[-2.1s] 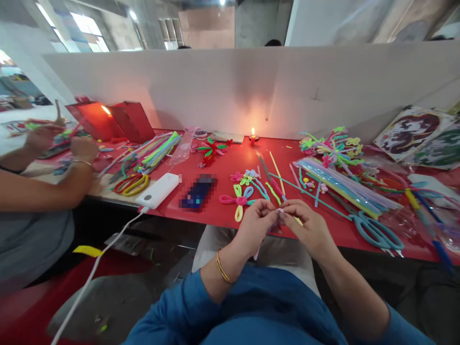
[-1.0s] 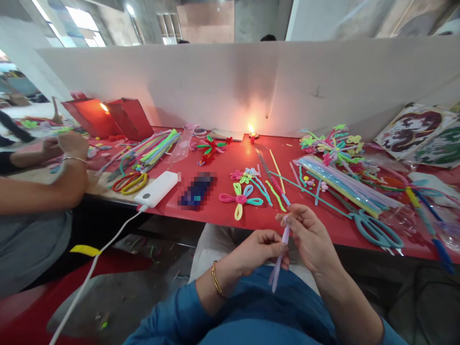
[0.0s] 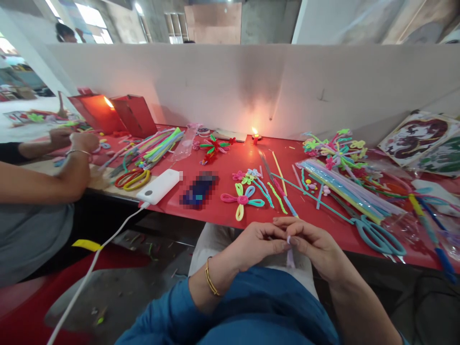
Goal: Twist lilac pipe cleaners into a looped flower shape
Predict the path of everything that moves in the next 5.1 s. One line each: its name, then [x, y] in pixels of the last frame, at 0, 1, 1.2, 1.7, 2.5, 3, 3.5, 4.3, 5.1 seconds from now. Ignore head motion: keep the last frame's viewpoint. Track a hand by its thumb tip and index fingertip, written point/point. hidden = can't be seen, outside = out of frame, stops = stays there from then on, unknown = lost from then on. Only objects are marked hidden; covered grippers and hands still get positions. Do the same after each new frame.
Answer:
lilac pipe cleaners: [290, 251] [298, 228] [309, 218] [330, 228] [330, 226] [321, 217] [334, 227] [314, 225] [311, 231]
left hand: [297, 244]/[296, 245] [277, 234]/[277, 243] [279, 233]/[279, 242] [285, 242]/[291, 253] [294, 247]/[297, 262] [294, 249]/[293, 258] [292, 248]/[291, 256] [297, 249]/[290, 255] [284, 249]/[292, 255]
right hand: [287, 238]/[286, 241] [301, 238]/[296, 234] [298, 242]/[294, 243] [293, 241]/[291, 238] [294, 248]/[295, 250] [293, 246]/[295, 242] [295, 245]/[299, 245] [297, 245]/[295, 243] [293, 241]/[290, 239]

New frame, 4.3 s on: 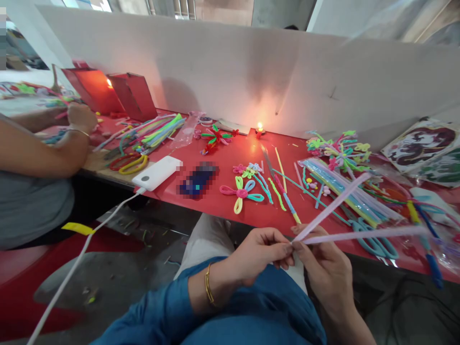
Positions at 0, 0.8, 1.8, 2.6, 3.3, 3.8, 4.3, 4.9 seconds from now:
lilac pipe cleaners: [316, 223] [312, 229] [312, 233] [300, 214] [316, 248] [298, 213] [289, 215] [314, 217]
left hand: [297, 246]/[289, 252] [283, 246]/[290, 252] [288, 241]/[287, 256] [285, 228]/[290, 224] [288, 234]/[291, 238] [283, 228]/[285, 233] [280, 221]/[273, 225] [290, 241]/[291, 248]
right hand: [296, 242]/[294, 240] [292, 238]/[289, 236] [293, 242]/[292, 246] [288, 220]/[289, 225] [294, 237]/[289, 233] [306, 222]/[313, 206] [351, 240]/[341, 231] [296, 234]/[304, 250]

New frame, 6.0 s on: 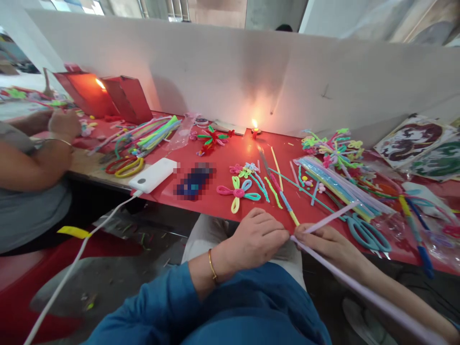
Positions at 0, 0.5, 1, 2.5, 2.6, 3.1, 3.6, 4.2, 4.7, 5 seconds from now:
lilac pipe cleaners: [305, 246] [301, 228] [293, 235] [302, 243] [304, 249] [313, 258] [292, 219] [300, 230] [296, 228] [289, 233]
left hand: [282, 237]/[287, 242] [294, 245]/[287, 246] [292, 239]/[289, 246] [300, 246]/[293, 252] [300, 247]/[293, 254] [306, 255]/[298, 261] [278, 227]/[280, 230] [286, 227]/[280, 234] [284, 238]/[281, 241] [276, 234]/[278, 237]
right hand: [293, 232]/[302, 249] [296, 244]/[291, 239] [296, 242]/[295, 240] [304, 251]/[296, 243] [301, 256]/[296, 252] [309, 256]/[318, 260] [289, 217]/[297, 230] [292, 232]/[287, 226] [285, 234]/[294, 247] [285, 226]/[285, 240]

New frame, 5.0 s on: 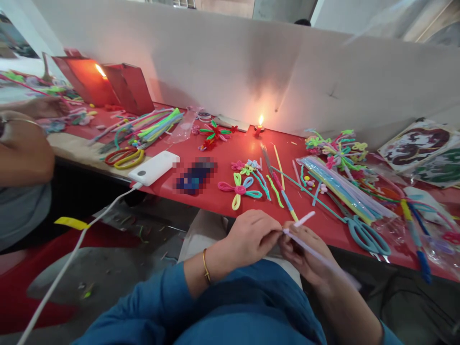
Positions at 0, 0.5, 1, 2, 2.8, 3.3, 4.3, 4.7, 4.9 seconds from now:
lilac pipe cleaners: [292, 233] [296, 233] [291, 224] [294, 241] [285, 236] [291, 237] [296, 248] [295, 244] [294, 231]
left hand: [278, 234]/[279, 237] [289, 239]/[279, 241] [280, 232]/[279, 235] [283, 241]/[283, 249] [287, 236]/[281, 247] [294, 243]/[286, 252] [294, 249]/[290, 258] [292, 249]/[288, 257] [286, 239]/[283, 245]
right hand: [288, 226]/[287, 240] [290, 235]/[290, 241] [289, 221]/[295, 233] [291, 233]/[294, 232] [290, 239]/[292, 244] [301, 249]/[287, 243] [296, 247]/[299, 251] [295, 243]/[298, 252] [291, 230]/[297, 238]

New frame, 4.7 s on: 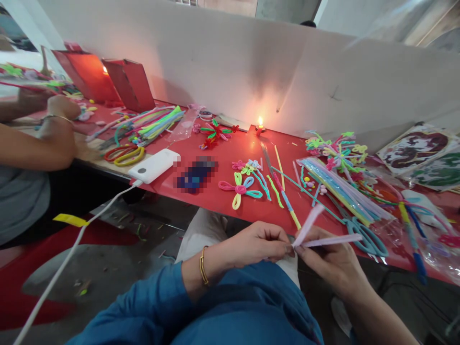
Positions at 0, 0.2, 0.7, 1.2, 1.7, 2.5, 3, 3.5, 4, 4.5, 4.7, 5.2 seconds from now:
lilac pipe cleaners: [296, 243] [295, 231] [300, 228] [298, 233] [286, 244] [295, 253] [290, 251] [290, 255] [294, 257] [285, 244] [285, 241] [287, 251]
left hand: [293, 248]/[289, 256] [287, 238]/[283, 245] [277, 233]/[278, 234] [266, 237]/[267, 237] [285, 243]/[281, 251] [286, 257]/[286, 265] [279, 254]/[279, 261] [290, 257]/[282, 261] [294, 263]/[287, 268] [279, 248]/[280, 252] [285, 246]/[280, 251] [288, 256]/[282, 262]
right hand: [296, 243]/[299, 251] [292, 230]/[298, 238] [302, 226]/[309, 236] [298, 232]/[303, 242] [291, 248]/[287, 246] [296, 254]/[292, 244] [297, 249]/[297, 239] [296, 264]/[297, 250] [293, 259]/[296, 260] [283, 238]/[285, 248] [285, 243]/[282, 243] [286, 250]/[281, 253]

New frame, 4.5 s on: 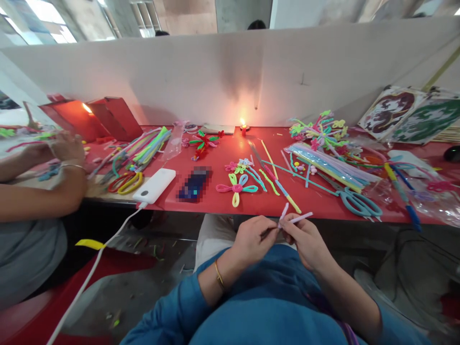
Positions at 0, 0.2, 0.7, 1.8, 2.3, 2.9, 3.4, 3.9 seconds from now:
lilac pipe cleaners: [281, 224] [280, 222] [283, 229] [284, 231] [281, 226] [286, 225] [272, 217] [280, 227]
left hand: [276, 229]/[279, 233] [279, 225]/[277, 231] [283, 233]/[280, 239] [285, 234]/[280, 241] [282, 230]/[277, 237] [277, 231]/[280, 238] [272, 218]/[270, 224] [282, 228]/[279, 234]
right hand: [278, 220]/[282, 228] [280, 223]/[279, 225] [282, 229]/[280, 233] [282, 230]/[286, 233] [285, 227]/[281, 225] [286, 224]/[290, 232] [297, 222]/[295, 220] [294, 232]/[298, 232]

